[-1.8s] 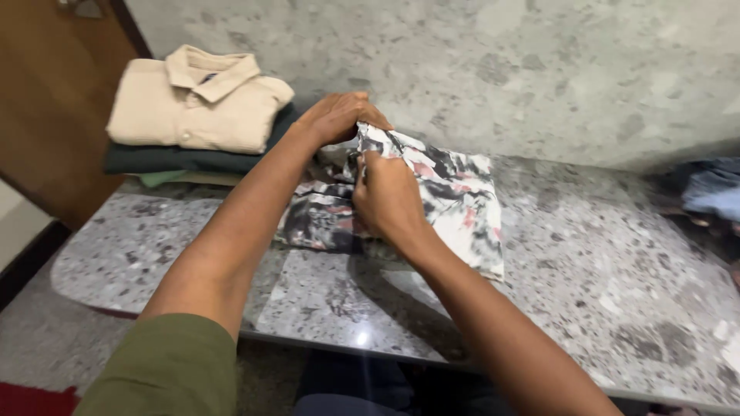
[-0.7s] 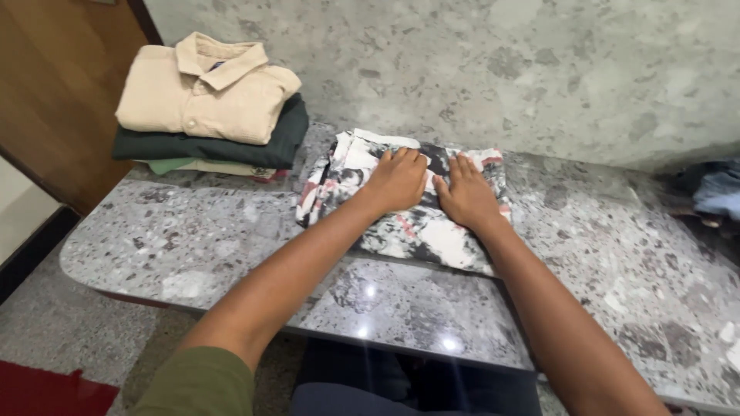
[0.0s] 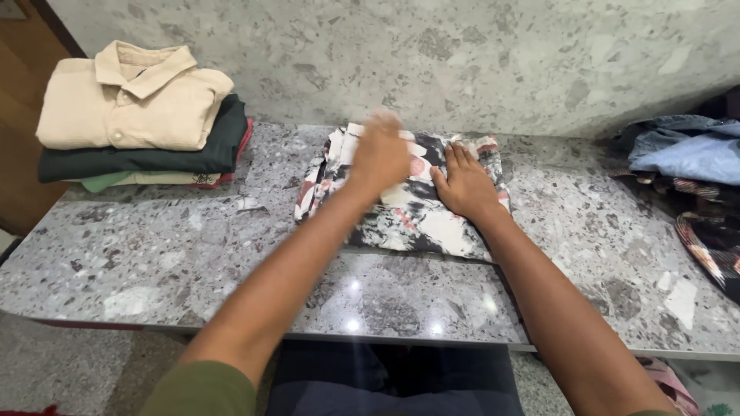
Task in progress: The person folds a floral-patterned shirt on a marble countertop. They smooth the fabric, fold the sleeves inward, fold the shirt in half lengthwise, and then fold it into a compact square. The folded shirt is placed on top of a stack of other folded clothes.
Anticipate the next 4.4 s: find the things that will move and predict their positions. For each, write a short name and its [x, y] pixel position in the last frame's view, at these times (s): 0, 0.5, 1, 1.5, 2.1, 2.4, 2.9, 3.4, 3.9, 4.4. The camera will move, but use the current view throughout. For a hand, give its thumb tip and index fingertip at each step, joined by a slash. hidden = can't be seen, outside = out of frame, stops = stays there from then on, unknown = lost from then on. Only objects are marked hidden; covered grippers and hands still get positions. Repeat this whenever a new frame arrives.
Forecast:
floral-patterned shirt: [407, 196] [408, 196] [410, 193] [408, 194] [407, 194] [409, 193] [411, 189] [409, 192] [402, 192] [372, 184]
left hand: [407, 151]/[395, 133] [382, 184]/[382, 166] [377, 181]/[369, 169] [351, 162]/[343, 152] [402, 166]/[390, 140] [388, 150]/[381, 127] [520, 156]/[493, 150] [505, 173]/[497, 169] [440, 104]/[443, 121] [347, 145]/[348, 147]
right hand: [434, 168]/[452, 145] [438, 166]/[454, 146] [436, 166]/[454, 146] [437, 168]/[455, 147] [440, 168]/[455, 146] [449, 158]/[462, 138] [491, 208]/[515, 218] [497, 217]/[507, 222] [425, 174]/[430, 170] [325, 211]/[341, 207]

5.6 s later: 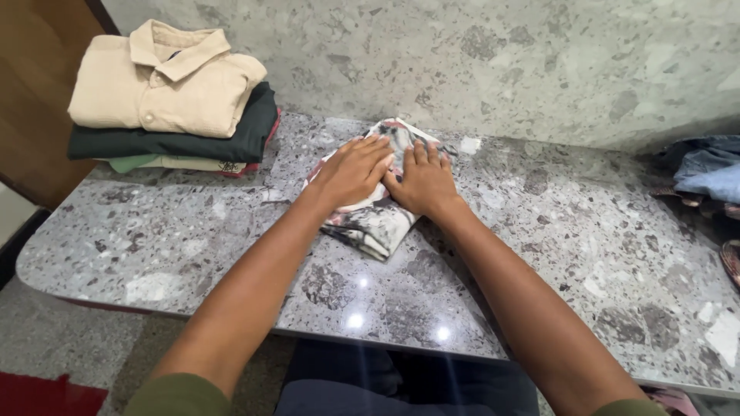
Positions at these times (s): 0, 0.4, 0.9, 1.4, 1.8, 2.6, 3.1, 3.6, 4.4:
floral-patterned shirt: [379, 191] [407, 203] [416, 189] [422, 185] [420, 179] [412, 180] [411, 175] [410, 175] [414, 124]
left hand: [389, 164]/[391, 147] [401, 172]/[403, 150] [354, 143]/[349, 138] [357, 152]/[348, 150] [349, 140]/[343, 139] [390, 173]/[375, 143] [393, 157]/[389, 121] [336, 144]/[318, 150] [339, 125]/[350, 142]
right hand: [385, 172]/[408, 145] [416, 163]/[440, 155] [450, 162]/[487, 144] [480, 142]/[479, 137] [484, 142]/[481, 136] [421, 169]/[437, 141] [428, 151]/[449, 115] [406, 171]/[420, 135] [430, 137]/[428, 117]

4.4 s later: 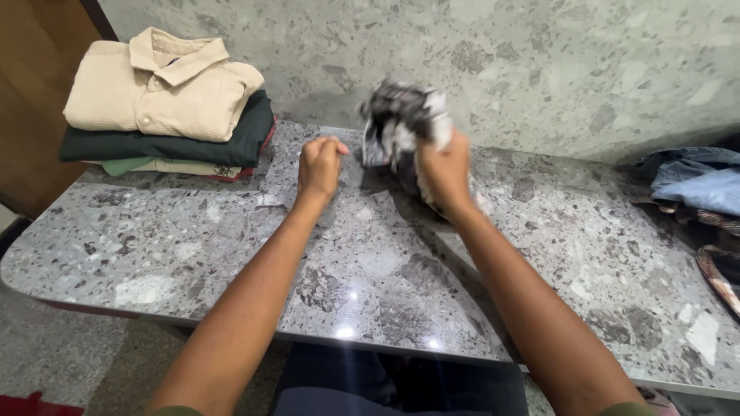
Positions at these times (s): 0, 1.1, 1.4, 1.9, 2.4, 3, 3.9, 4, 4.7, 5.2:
floral-patterned shirt: [407, 136] [425, 208] [423, 211] [423, 211] [426, 195] [417, 205] [428, 193] [426, 198] [423, 187] [424, 181]
left hand: [335, 137]/[345, 153] [377, 203]/[378, 174] [384, 175]/[374, 161] [377, 177]/[369, 163] [358, 158]/[346, 163] [351, 160]/[340, 157] [355, 143]/[347, 140] [354, 148]/[349, 141] [378, 178]/[370, 182] [363, 175]/[354, 175]
right hand: [422, 149]/[420, 130] [479, 160]/[477, 151] [467, 170]/[468, 156] [466, 161]/[467, 154] [494, 158]/[495, 142] [488, 180]/[490, 179] [482, 156]/[493, 148] [498, 149]/[503, 138] [475, 182]/[488, 182] [499, 173]/[498, 169]

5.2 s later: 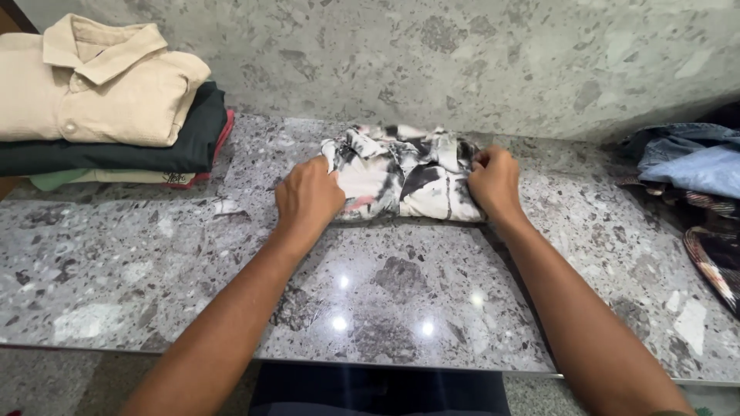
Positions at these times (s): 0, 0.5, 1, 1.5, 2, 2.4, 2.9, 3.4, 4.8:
floral-patterned shirt: [401, 176] [398, 180] [397, 180] [400, 181] [399, 180] [399, 180] [397, 181] [398, 174] [104, 80]
left hand: [334, 174]/[324, 175] [357, 180]/[331, 151] [370, 173]/[367, 138] [395, 156]/[388, 154] [383, 145]/[374, 136] [366, 154]/[338, 132] [354, 178]/[325, 182] [347, 165]/[341, 175] [8, 74]/outside
right hand: [481, 160]/[479, 156] [439, 164]/[459, 146] [421, 172]/[440, 140] [422, 166]/[417, 157] [424, 152]/[442, 133] [437, 158]/[466, 137] [453, 171]/[473, 185] [446, 162]/[455, 174] [166, 47]/[177, 55]

